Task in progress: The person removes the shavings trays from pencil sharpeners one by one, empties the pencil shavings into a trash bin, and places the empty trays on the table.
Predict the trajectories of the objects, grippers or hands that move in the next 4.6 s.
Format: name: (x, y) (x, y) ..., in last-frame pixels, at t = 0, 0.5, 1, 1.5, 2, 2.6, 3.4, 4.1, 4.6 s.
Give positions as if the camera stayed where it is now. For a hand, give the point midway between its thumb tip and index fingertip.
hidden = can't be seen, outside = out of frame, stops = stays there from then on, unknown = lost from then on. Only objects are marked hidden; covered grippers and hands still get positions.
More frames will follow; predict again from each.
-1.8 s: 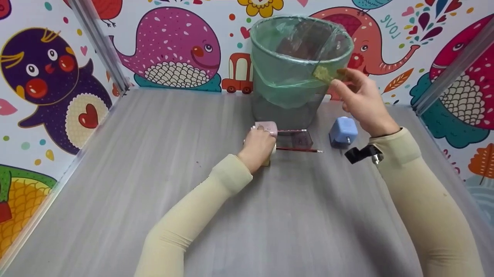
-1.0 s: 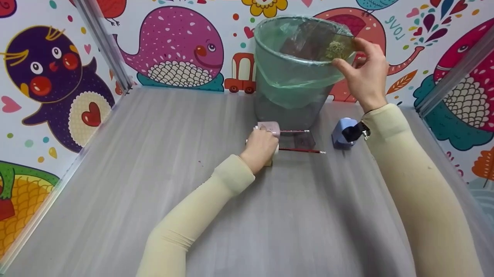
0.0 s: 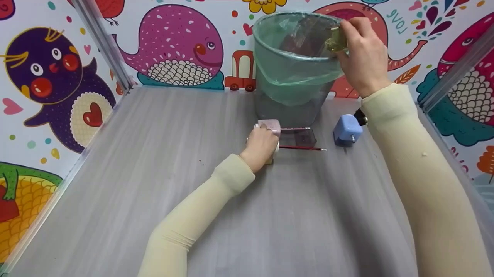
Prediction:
translucent yellow shavings tray: (336, 39) (334, 43) (332, 46) (332, 46) (333, 45) (332, 45) (334, 44) (340, 42) (338, 53)
right hand: (338, 38) (335, 42) (335, 41) (334, 42) (335, 40) (337, 42) (339, 44) (343, 43) (341, 58)

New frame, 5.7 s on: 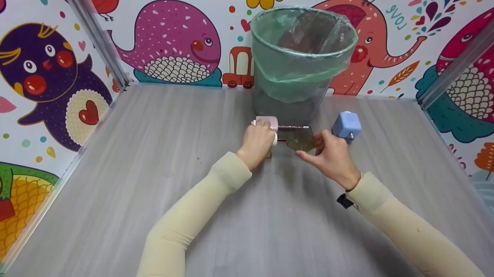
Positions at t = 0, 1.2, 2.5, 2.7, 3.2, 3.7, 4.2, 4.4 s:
translucent yellow shavings tray: (302, 140) (309, 156) stops
left hand: (268, 138) (267, 139) (268, 140) (269, 139) (269, 140) (268, 139) (291, 139) (300, 145)
right hand: (304, 151) (310, 168) (303, 162) (304, 162) (309, 162) (330, 139) (349, 126) (346, 128)

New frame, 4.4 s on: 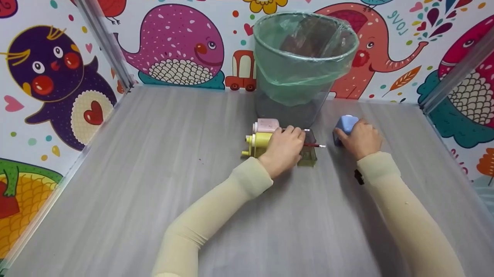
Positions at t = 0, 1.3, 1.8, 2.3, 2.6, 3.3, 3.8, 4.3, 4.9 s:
blue pencil sharpener: (345, 127) (333, 122) (313, 126) (300, 134) (293, 140) (280, 155) (269, 161) stops
left hand: (301, 148) (302, 146) (302, 133) (289, 133) (286, 130) (282, 124) (276, 132) (269, 155) (269, 163)
right hand: (347, 132) (339, 123) (318, 125) (305, 133) (296, 140) (281, 154) (273, 163) (270, 164) (277, 166)

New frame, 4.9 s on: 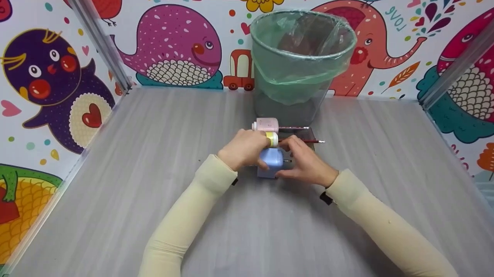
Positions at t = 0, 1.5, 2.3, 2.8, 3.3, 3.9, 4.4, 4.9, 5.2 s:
right hand: (277, 165) (276, 173) (271, 173) (269, 173) (269, 172) (269, 171) stops

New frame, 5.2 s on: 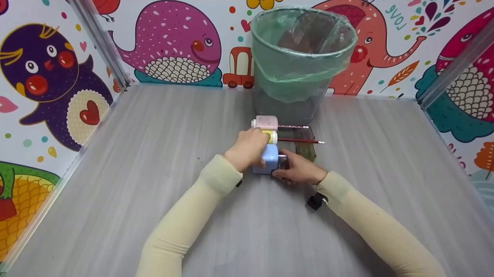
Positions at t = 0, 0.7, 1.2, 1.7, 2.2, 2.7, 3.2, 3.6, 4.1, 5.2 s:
clear bluish shavings tray: (278, 165) (283, 164) (286, 164) (289, 171) (290, 175) (294, 164) (301, 137) (307, 112) (314, 79) (339, 36)
right hand: (272, 169) (279, 168) (287, 169) (293, 174) (294, 179) (299, 168) (305, 143) (313, 118) (318, 85) (339, 35)

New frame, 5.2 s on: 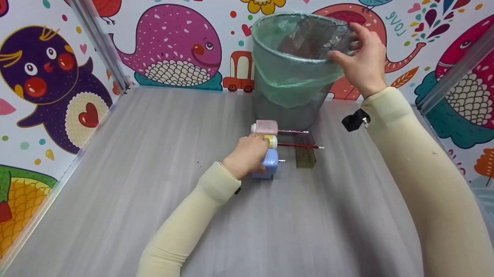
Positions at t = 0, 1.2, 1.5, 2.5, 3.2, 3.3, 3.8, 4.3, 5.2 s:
clear bluish shavings tray: (340, 42) (329, 44) (328, 42) (324, 44) (327, 46) (327, 46) (329, 46) (330, 46) (336, 44)
right hand: (340, 40) (329, 36) (327, 41) (324, 47) (328, 45) (328, 45) (331, 41) (334, 41) (338, 42)

